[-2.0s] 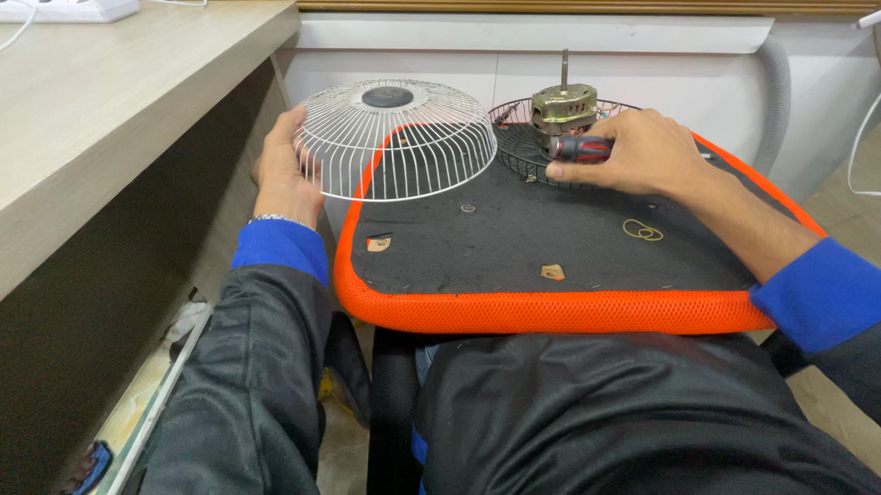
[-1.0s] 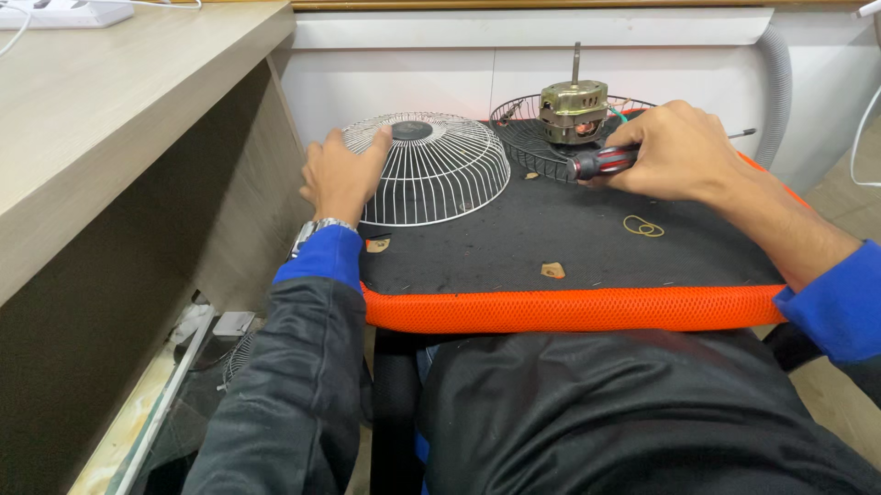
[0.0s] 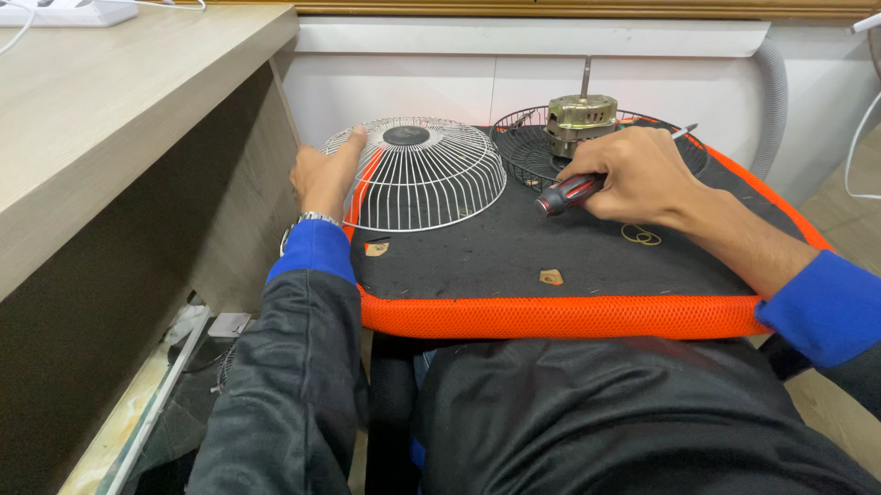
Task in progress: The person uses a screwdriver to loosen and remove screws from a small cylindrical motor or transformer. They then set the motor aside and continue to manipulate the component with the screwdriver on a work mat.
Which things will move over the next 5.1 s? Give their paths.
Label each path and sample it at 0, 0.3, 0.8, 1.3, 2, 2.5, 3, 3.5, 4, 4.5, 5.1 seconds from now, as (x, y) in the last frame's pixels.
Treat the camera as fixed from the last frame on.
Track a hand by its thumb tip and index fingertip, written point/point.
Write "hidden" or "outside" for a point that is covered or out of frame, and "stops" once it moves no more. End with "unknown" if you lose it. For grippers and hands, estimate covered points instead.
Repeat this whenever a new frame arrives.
red and black screwdriver: (592, 184) (586, 189) (653, 77) (693, 85) (685, 91) (683, 97) (670, 96) (638, 55) (652, 66) (625, 88) (640, 77)
brass-colored cylindrical fan motor: (581, 124) (581, 124) (581, 124) (589, 125) (589, 124) (574, 116) (555, 134) stops
left hand: (361, 135)/(316, 153) (356, 133)/(306, 149) (391, 107)/(337, 93) (609, 140)/(558, 109) (605, 143)/(551, 101) (585, 138)/(530, 102) (565, 158)/(519, 112) (565, 165)/(522, 113) (554, 159)/(513, 98) (555, 162)/(521, 95) (553, 162)/(535, 99)
right hand: (590, 194)/(565, 185) (575, 205)/(563, 191) (602, 74)/(607, 87) (750, 16)/(709, 30) (730, 21)/(684, 34) (721, 27)/(678, 40) (708, 29)/(665, 43) outside (684, 20)/outside (620, 70)/outside (634, 83)/outside

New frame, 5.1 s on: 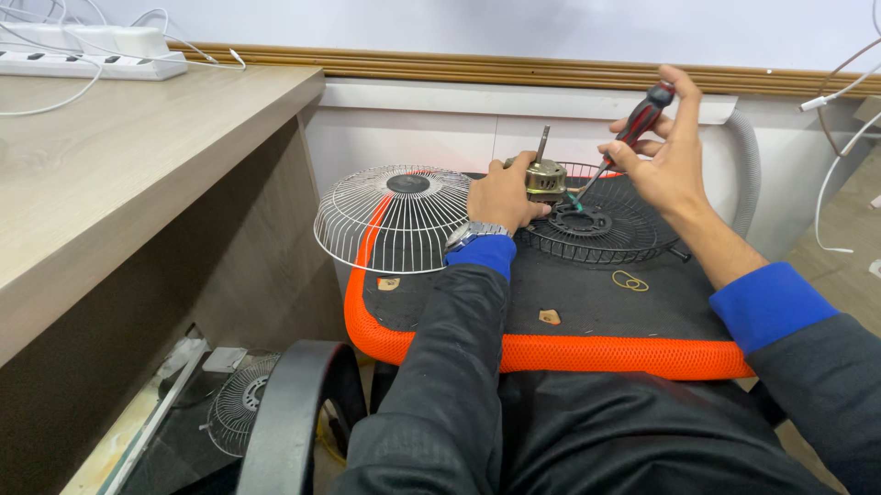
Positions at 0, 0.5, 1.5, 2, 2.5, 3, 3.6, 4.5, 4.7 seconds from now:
red and black screwdriver: (622, 142) (649, 122) (627, 118) (610, 114) (596, 110) (614, 115) (631, 139) (634, 127) (634, 126)
right hand: (617, 146)/(665, 76) (635, 132)/(729, 67) (615, 121)/(693, 48) (615, 88)/(653, 33) (610, 66)/(623, 25) (641, 77)/(663, 33) (699, 86)/(666, 94) (731, 89)/(652, 99) (727, 89)/(653, 97)

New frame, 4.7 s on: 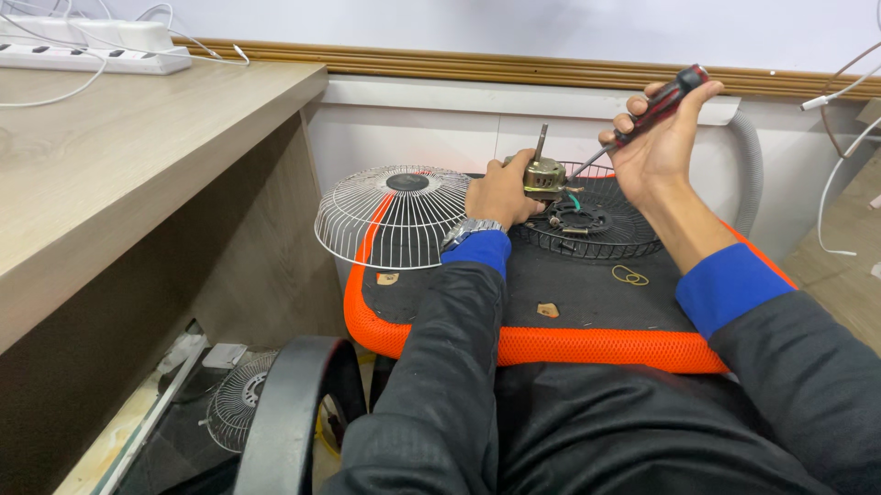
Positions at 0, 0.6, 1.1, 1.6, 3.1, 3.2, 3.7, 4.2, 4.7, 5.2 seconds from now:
red and black screwdriver: (635, 125) (609, 100) (607, 101) (605, 104) (594, 101) (599, 96) (615, 101) (619, 89) (626, 71) (625, 63)
brass-colored cylindrical fan motor: (544, 180) (544, 170) (538, 159) (531, 147) stops
left hand: (543, 211)/(530, 151) (544, 198)/(528, 147) (549, 193)/(528, 139) (553, 175)/(527, 123) (554, 174)/(533, 117) (552, 175)/(531, 119) (559, 183)/(530, 127) (560, 175)/(520, 111) stops
right hand: (727, 89)/(654, 97) (681, 54)/(619, 80) (674, 68)/(618, 89) (654, 74)/(600, 68) (641, 47)/(595, 72) (649, 42)/(600, 73) (693, 49)/(637, 96) (689, 33)/(636, 89) outside/(641, 54) outside/(650, 54)

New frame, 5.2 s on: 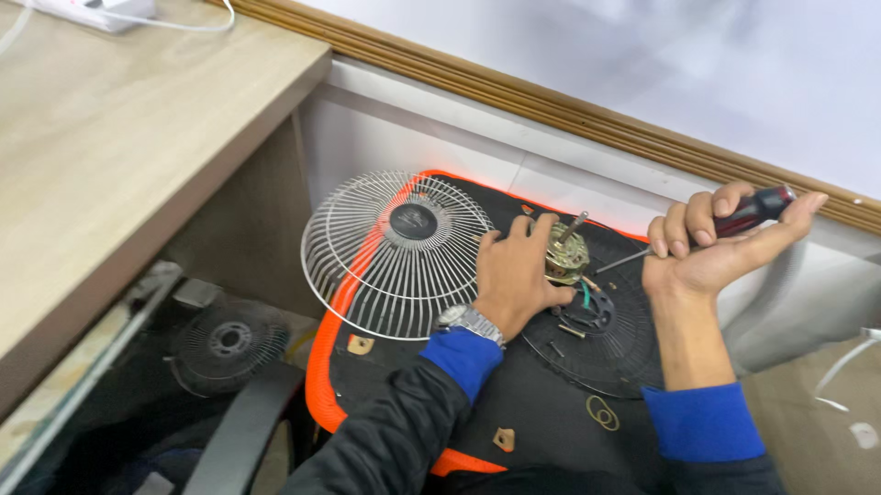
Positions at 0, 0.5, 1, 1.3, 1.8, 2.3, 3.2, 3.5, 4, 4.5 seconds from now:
red and black screwdriver: (695, 232) (679, 236) (663, 230) (657, 224) (658, 221) (663, 237) (653, 239) (671, 236) (664, 236) (660, 240)
right hand: (839, 217)/(728, 234) (788, 221)/(689, 238) (780, 203)/(677, 215) (736, 187)/(694, 168) (726, 181)/(727, 155) (759, 190)/(737, 177) (764, 197)/(708, 185) (794, 201)/(713, 172) (778, 198)/(706, 169) (770, 199)/(701, 178)

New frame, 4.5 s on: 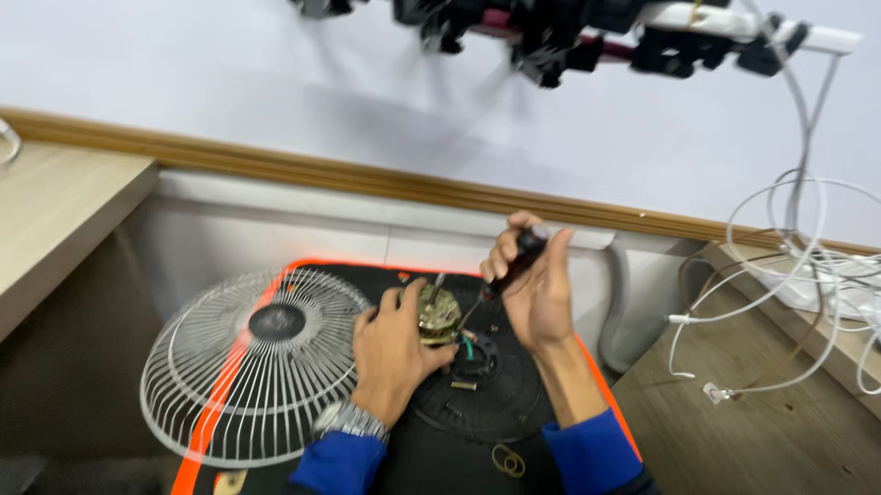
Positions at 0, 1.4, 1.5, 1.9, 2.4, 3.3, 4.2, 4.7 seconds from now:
left hand: (453, 350)/(421, 277) (451, 356)/(415, 284) (447, 356)/(413, 283) (451, 358)/(416, 286) (446, 357)/(411, 285) (449, 356)/(414, 284) (451, 358)/(417, 291) (453, 362)/(417, 298)
right hand: (566, 228)/(515, 221) (562, 235)/(526, 228) (572, 236)/(521, 227) (556, 240)/(524, 235) (548, 236)/(524, 232) (571, 233)/(530, 221) (572, 249)/(529, 237) (533, 257)/(537, 214)

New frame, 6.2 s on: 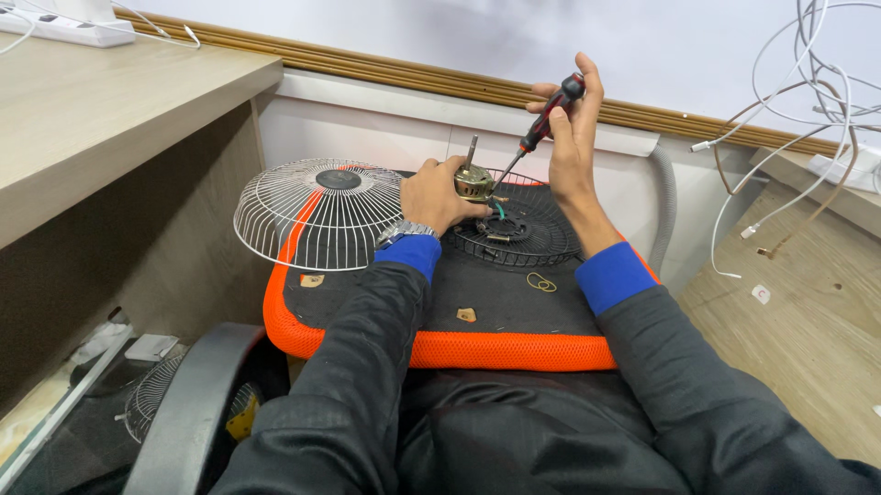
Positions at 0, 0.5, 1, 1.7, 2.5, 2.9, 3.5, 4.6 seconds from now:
left hand: (491, 215)/(463, 164) (492, 215)/(452, 151) (486, 213)/(441, 161) (485, 214)/(445, 164) (485, 216)/(445, 164) (485, 216)/(445, 165) (485, 217)/(445, 165) (478, 220)/(444, 172)
right hand: (554, 108)/(582, 64) (555, 118)/(592, 72) (547, 96)/(564, 66) (584, 82)/(543, 89) (592, 88)/(539, 91) (605, 93)/(545, 89) (596, 97)/(545, 98) (579, 98)/(556, 92)

